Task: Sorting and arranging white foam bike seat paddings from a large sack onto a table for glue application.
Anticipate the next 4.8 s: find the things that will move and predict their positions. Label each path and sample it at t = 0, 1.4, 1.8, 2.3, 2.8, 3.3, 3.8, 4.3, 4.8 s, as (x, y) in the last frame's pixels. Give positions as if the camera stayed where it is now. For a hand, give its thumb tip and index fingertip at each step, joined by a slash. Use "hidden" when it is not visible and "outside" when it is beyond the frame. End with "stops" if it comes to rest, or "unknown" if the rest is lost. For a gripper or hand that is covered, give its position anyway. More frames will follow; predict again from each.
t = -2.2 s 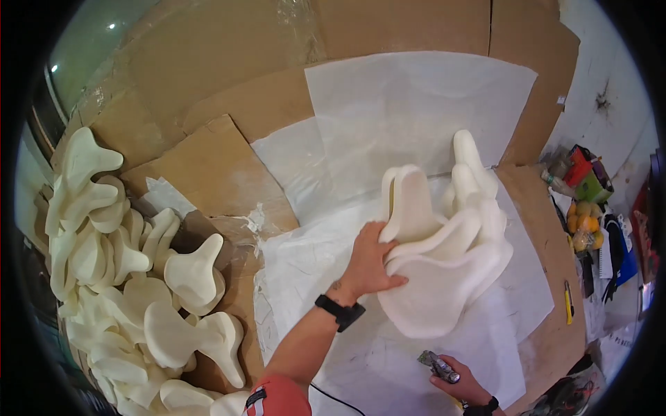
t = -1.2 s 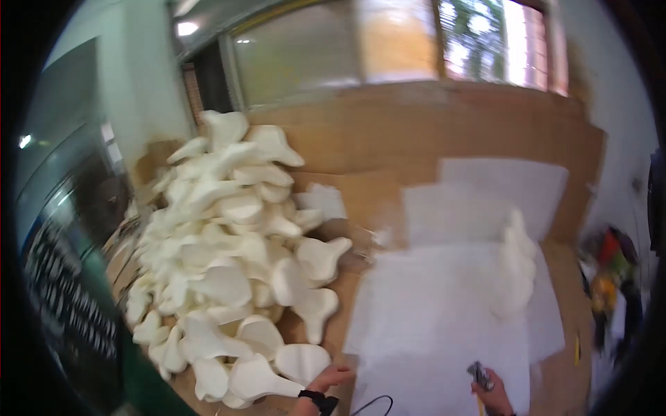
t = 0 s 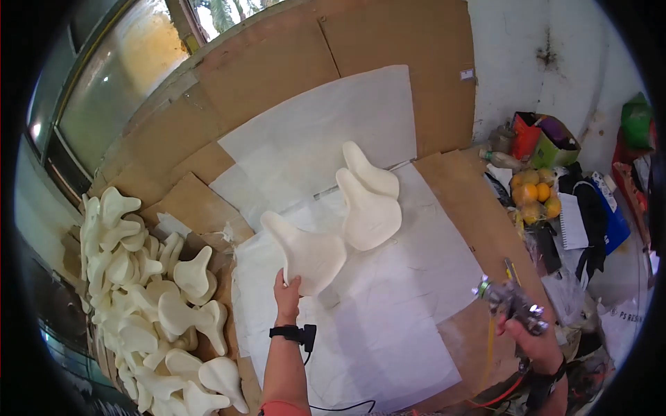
metal glue spray gun: (512, 304) (496, 264) (483, 297) (463, 312) (403, 349) (403, 338) hidden hidden hidden
small stack of white foam seat pads: (307, 255) (309, 236) (374, 189) (380, 260) (82, 259) hidden hidden hidden hidden
left hand: (300, 277)/(295, 267) (299, 264)/(299, 255) (356, 210)/(352, 195) (364, 287)/(359, 266) (101, 301)/(109, 279) (251, 406)/(256, 404) outside outside outside
right hand: (503, 328)/(505, 294) (493, 286)/(494, 254) (477, 311)/(479, 290) (458, 327)/(461, 307) (397, 362)/(395, 338) (405, 355)/(404, 336) (426, 331)/(431, 308) outside outside

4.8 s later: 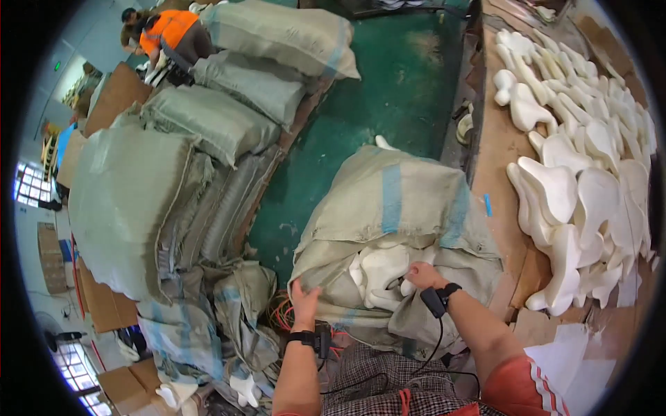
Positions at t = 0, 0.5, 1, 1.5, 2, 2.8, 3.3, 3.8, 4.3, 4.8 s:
woven sack with blue stripes: (393, 239) (380, 240) (380, 237) (384, 241) (379, 243) stops
stack of white foam seat pads: hidden hidden hidden (391, 209) (374, 242) (369, 290) (381, 315) (387, 358) (382, 353) (348, 361)
left hand: (319, 289)/(302, 274) (355, 265)/(352, 258) (389, 236)/(390, 242) (365, 230)/(355, 226) (365, 236)/(362, 237) (340, 294)/(339, 281) (341, 300)/(354, 288) (349, 353)/(361, 335) (327, 348)/(356, 325) (316, 335)/(338, 318)
right hand: (405, 276)/(409, 269) (432, 178)/(427, 162) (422, 221)/(417, 216) (419, 186)/(418, 170) (378, 231)/(378, 224) (392, 246)/(384, 228) (402, 248)/(378, 223) (368, 307)/(365, 299) (418, 242)/(420, 234) (400, 326)/(388, 308)

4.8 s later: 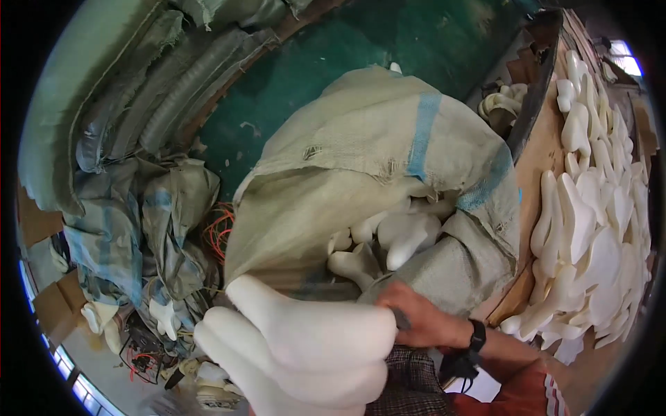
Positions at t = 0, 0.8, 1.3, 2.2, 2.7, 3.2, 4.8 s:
stack of white foam seat pads: (297, 348) (301, 355) (275, 358) (275, 352) (302, 339) (501, 402) (488, 401)
left hand: (261, 314)/(295, 284) (252, 323)/(284, 289) (251, 346)/(277, 315) (262, 357)/(279, 334) (266, 372)/(282, 344) outside (466, 364)/(472, 353)
right hand: (386, 327)/(379, 299) (395, 311)/(375, 290) (388, 235)/(385, 216) (349, 255)/(349, 250) (308, 313)/(316, 267) (514, 400)/(540, 378) (466, 415)/outside

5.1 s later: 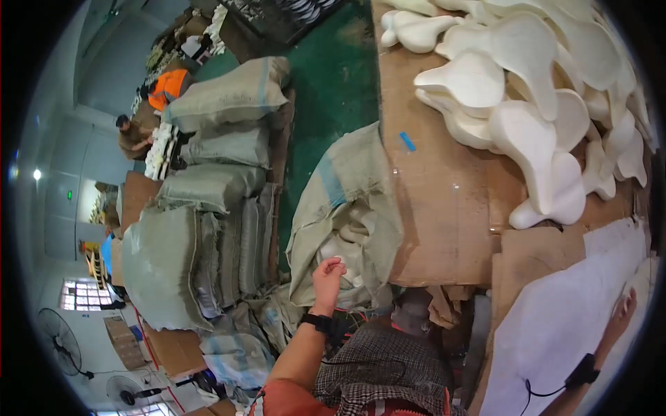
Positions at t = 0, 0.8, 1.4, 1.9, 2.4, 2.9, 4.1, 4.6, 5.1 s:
woven sack with blue stripes: (343, 213) (343, 213) (343, 213) (343, 213) (343, 213) (343, 213) (343, 213) (380, 202) (379, 200)
stack of white foam seat pads: hidden (369, 264) (369, 264) (360, 274) (338, 239) (469, 289) (578, 384) stops
left hand: (352, 262)/(352, 256) (349, 255)/(354, 253) (362, 251)/(358, 242) (360, 265)/(353, 240) (320, 258)/(314, 239) (414, 324)/(429, 286) (403, 260)/(406, 254) (337, 220)/(336, 215) (368, 194)/(372, 189)
right hand: (617, 291)/(626, 277) (395, 282)/(399, 283) (369, 302)/(372, 306) (381, 283)/(383, 287) (339, 268)/(358, 246) (478, 337)/(539, 288) (452, 338)/(458, 325) (350, 248)/(353, 247) (340, 253)/(345, 259)

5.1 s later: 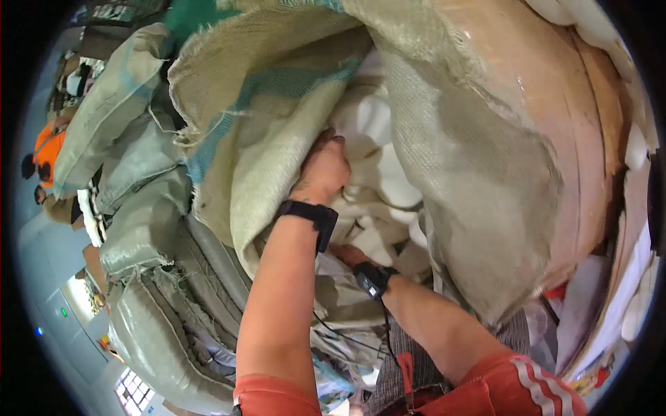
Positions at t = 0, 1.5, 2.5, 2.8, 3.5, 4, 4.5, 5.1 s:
woven sack with blue stripes: (364, 156) (381, 185) stops
large stack of white foam seat pads: (369, 208) (334, 229) (322, 265) (291, 300) hidden hidden hidden hidden
left hand: (335, 152)/(337, 140) (311, 264)/(295, 240) (300, 301)/(262, 274) (250, 344)/(206, 318) unknown
right hand: (324, 250)/(333, 249) (328, 267)/(332, 261) (368, 264)/(369, 258) (337, 305)/(347, 282) unknown

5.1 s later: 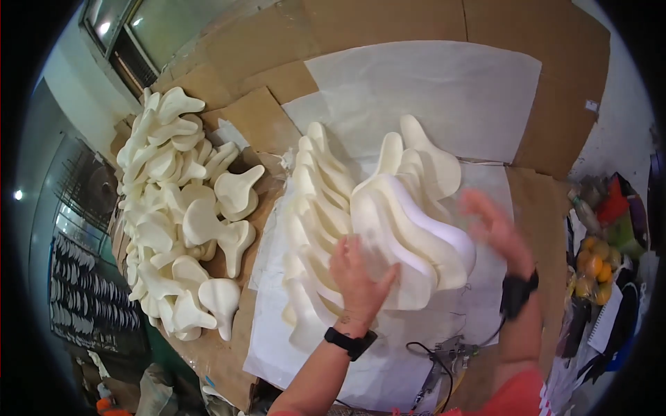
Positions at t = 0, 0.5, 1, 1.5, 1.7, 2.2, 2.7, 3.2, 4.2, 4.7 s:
large stack of white foam seat pads: (411, 224) (426, 244) (418, 232) (414, 236) (416, 237) (408, 231) (408, 231) (408, 231) hidden hidden
white foam seat pad: (383, 161) (383, 161) (383, 161) (398, 157) (401, 161) (383, 172) (383, 172) hidden hidden hidden
white foam seat pad: hidden (426, 316) (413, 362) (413, 362) (413, 362) (406, 345) (404, 315) (404, 315) hidden hidden
white foam seat pad: (212, 401) (212, 401) (212, 401) (212, 401) (212, 401) (212, 401) (212, 401) (212, 401) (233, 390) (205, 407)
left hand: (397, 267)/(361, 237) (414, 301)/(406, 288) (375, 195)/(362, 180) (388, 178)/(389, 165) (390, 176)/(387, 157) (318, 348)/(323, 326) (256, 376)/(255, 362) outside outside (258, 411)/(262, 414)
right hand: (467, 225)/(466, 193) (455, 283)/(462, 257) (433, 305)/(437, 284) (429, 303)/(436, 286) (448, 308)/(454, 288) (438, 361)/(453, 334) (459, 361)/(472, 336) (434, 350)/(432, 331) (223, 388)/(222, 374) (206, 407)/(202, 406)

